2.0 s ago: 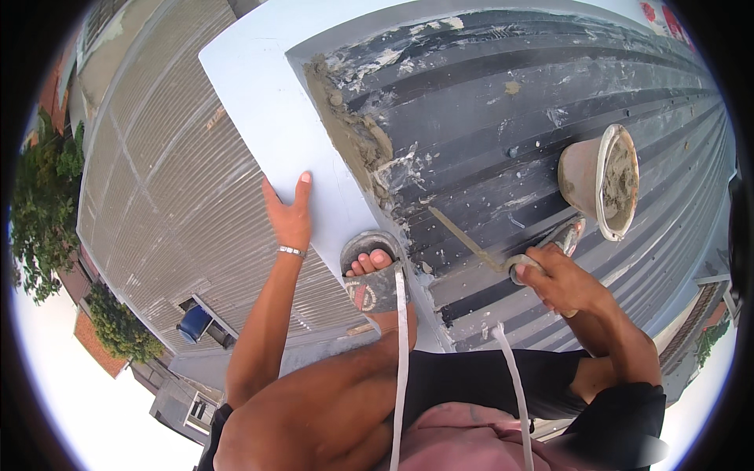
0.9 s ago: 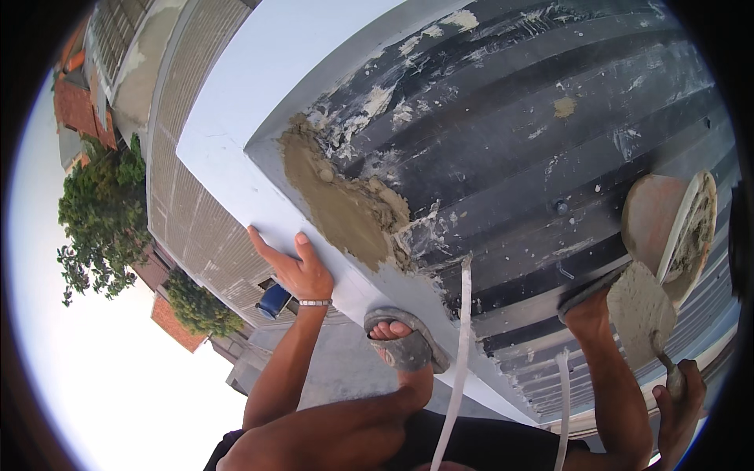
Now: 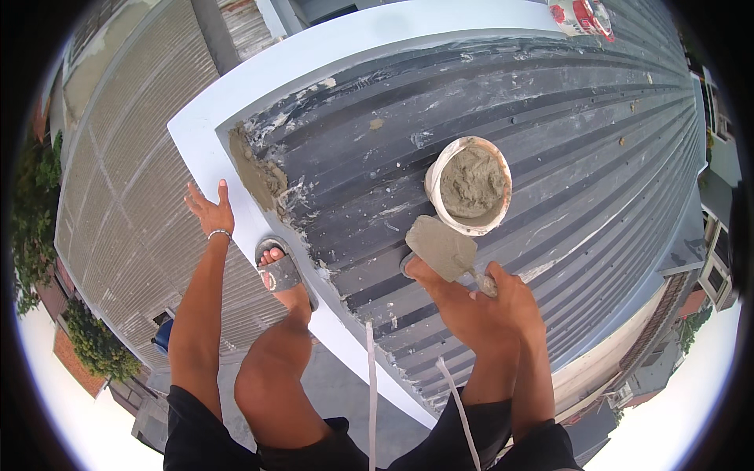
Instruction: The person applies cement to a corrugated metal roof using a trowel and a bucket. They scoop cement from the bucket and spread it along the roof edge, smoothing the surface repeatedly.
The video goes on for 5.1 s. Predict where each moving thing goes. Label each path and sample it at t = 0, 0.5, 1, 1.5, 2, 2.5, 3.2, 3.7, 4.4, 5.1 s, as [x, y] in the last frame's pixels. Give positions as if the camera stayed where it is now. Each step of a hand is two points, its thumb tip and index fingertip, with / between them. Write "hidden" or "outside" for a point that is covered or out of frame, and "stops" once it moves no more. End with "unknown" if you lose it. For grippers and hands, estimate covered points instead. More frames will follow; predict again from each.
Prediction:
cement trowel with wooden handle: [452, 256] [536, 339] [531, 376] [652, 247] [659, 91] [495, 33] [327, 144] [305, 158] [337, 170] [416, 189]
white bucket of wet cement: [469, 185] [460, 185] [455, 193] [414, 186] [432, 212] [458, 256] [473, 253] stops
left hand: [229, 183]/[195, 184] [410, 190]/[396, 194] [443, 192]/[437, 199] [420, 200]/[415, 211] [439, 237]/[444, 242] [462, 284]/[468, 278] [499, 290]/[501, 280] [495, 284]/[494, 276] [502, 277]/[502, 270] [505, 278]/[501, 268]
right hand: [477, 296]/[494, 279] [526, 366]/[530, 369] [532, 393]/[534, 396] [654, 272]/[656, 272] [683, 116]/[684, 115] [539, 29]/[532, 21] [354, 136]/[355, 120] [333, 152]/[337, 136] [377, 166]/[373, 150] [446, 171]/[436, 159]

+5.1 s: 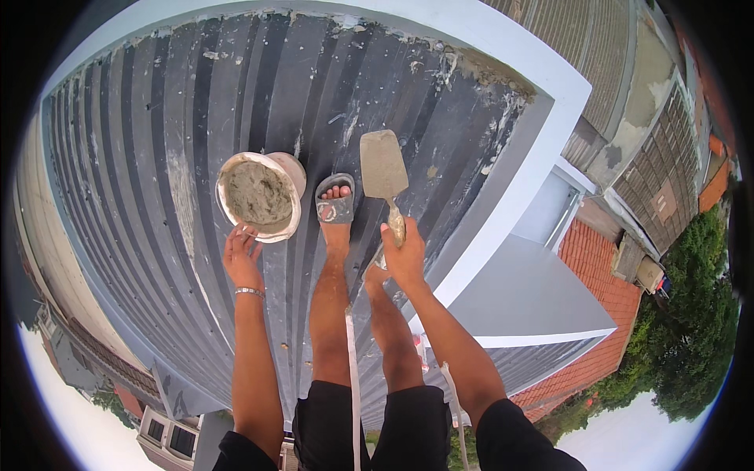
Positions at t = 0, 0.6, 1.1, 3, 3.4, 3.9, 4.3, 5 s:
cement trowel with wooden handle: [386, 183] [484, 110] [489, 108] [473, 316] [204, 319] [356, 401] [391, 431] [390, 426]
left hand: [240, 229]/[245, 222] [251, 292]/[258, 287] [272, 344]/[277, 344] [296, 401]/[301, 398] [260, 387]/[264, 382] [194, 376]/[197, 368] [158, 358]/[162, 350] [168, 354]/[173, 345]
right hand: [393, 224]/[403, 217] [479, 130]/[477, 141] [480, 127]/[484, 138] [471, 347]/[484, 339] [250, 381]/[255, 368] [357, 418]/[374, 419] [378, 436]/[379, 435] [369, 421]/[369, 420]

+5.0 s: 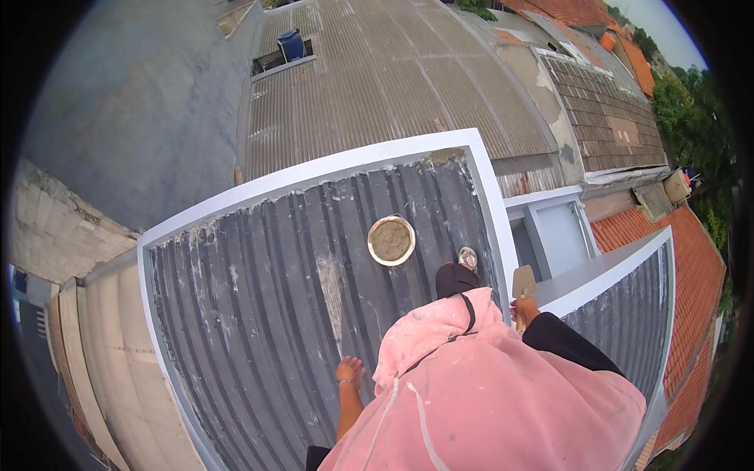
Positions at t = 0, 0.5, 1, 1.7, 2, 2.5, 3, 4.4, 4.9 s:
cement trowel with wooden handle: [523, 290] [527, 277] [503, 253] [467, 176] [463, 166] [464, 169] [468, 168] [454, 191] [405, 228]
left hand: [347, 358]/[350, 355] [380, 391]/[382, 389] [359, 391]/[362, 388] [406, 264]/[404, 272] [433, 261]/[428, 274] [442, 253]/[439, 265] [440, 260]/[437, 275] [460, 279]/[462, 280] [417, 345]/[418, 346]
right hand: [511, 301]/[512, 304] [516, 278]/[523, 281] [500, 260]/[502, 263] [466, 180]/[467, 185] [463, 167]/[462, 172] [463, 173]/[467, 178] [470, 174]/[474, 177] [466, 203]/[467, 197] [427, 237]/[428, 232]

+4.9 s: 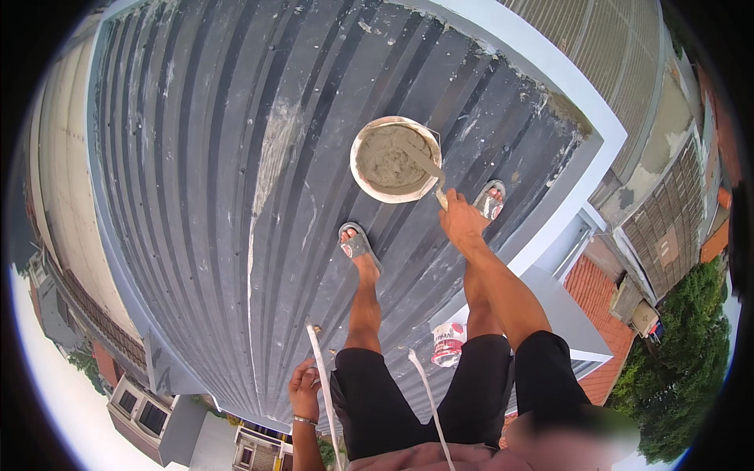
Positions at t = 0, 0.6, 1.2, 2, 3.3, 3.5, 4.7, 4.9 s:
cement trowel with wooden handle: [426, 165] [425, 110] [409, 124] [400, 147] [146, 58] [145, 60] [144, 91] [143, 94]
white bucket of wet cement: [395, 159] [391, 160] [387, 163] [388, 158] [143, 72] [144, 70] [158, 84] [159, 85]
left hand: [310, 369]/[312, 362] [360, 420]/[365, 416] [334, 408]/[340, 405] [227, 353]/[237, 353] [65, 183]/[68, 182] [66, 170]/[71, 171] [89, 65]/[92, 65] [118, 34]/[122, 34]
right hand: [444, 214]/[453, 204] [411, 144]/[424, 135] [400, 163]/[412, 154] [400, 178]/[410, 177] [134, 80]/[148, 76] [132, 81]/[145, 77] [126, 113]/[132, 113] [125, 118]/[128, 117]

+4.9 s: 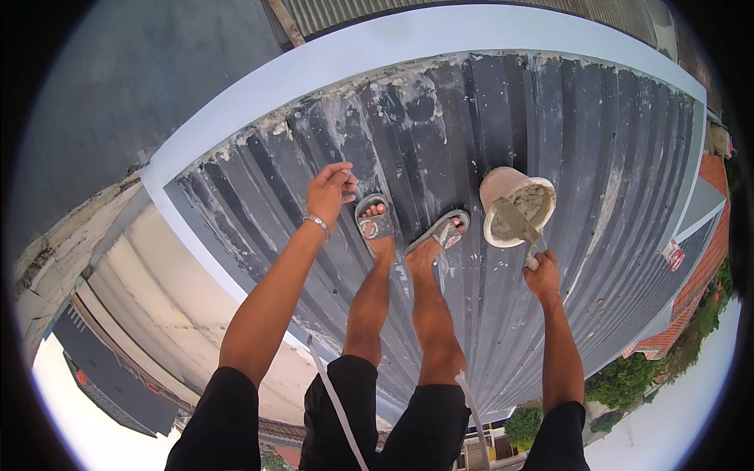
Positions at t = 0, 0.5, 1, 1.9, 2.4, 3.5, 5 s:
cement trowel with wooden handle: [521, 230] [517, 231] [520, 230] [536, 217] [536, 215] [573, 209] [546, 228]
large flat flake of dried cement: hidden hidden hidden [433, 111] [447, 191] stops
left hand: [346, 171]/[351, 167] [412, 75]/[409, 60] [408, 63]/[403, 58] [424, 106]/[415, 110] [414, 172]/[408, 170] [426, 92]/[422, 66] [495, 228]/[510, 225]
right hand: [529, 269]/[534, 265] [522, 270]/[528, 266] [523, 269]/[529, 265] [531, 256]/[537, 252] [528, 257]/[533, 254] [539, 238]/[547, 238] [517, 256]/[518, 260]

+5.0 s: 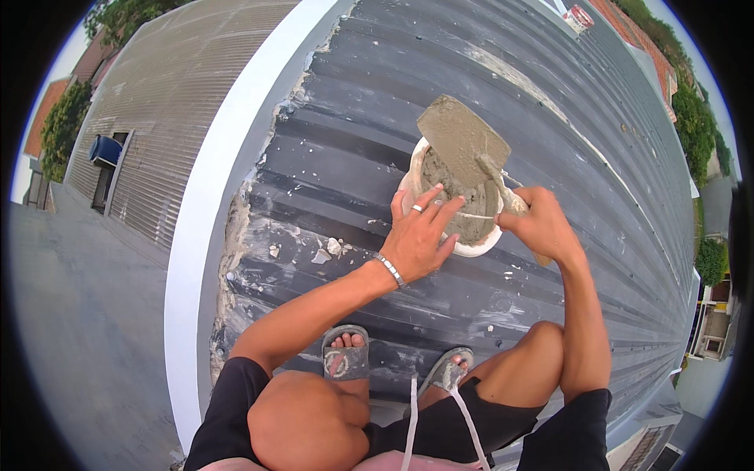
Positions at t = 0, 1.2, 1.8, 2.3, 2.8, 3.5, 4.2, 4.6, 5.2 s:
cement trowel with wooden handle: [476, 155] [500, 199] [499, 183] stops
white bucket of wet cement: [457, 198] [450, 191] [438, 194] stops
small grey-blue chip of dried cement: [320, 256] [320, 256] [320, 256] [274, 235] [235, 217] [235, 213] [238, 228] [272, 227] [287, 213]
left hand: [451, 236]/[456, 212] [444, 228]/[409, 180] [386, 239]/[375, 217] [251, 240]/[251, 241] [249, 225]/[249, 220] [235, 220]/[237, 221] [244, 234]/[249, 228] [276, 228]/[276, 222] [288, 212]/[282, 215]
right hand: [503, 220]/[513, 220] [519, 222]/[528, 219] [496, 206]/[499, 207] stops

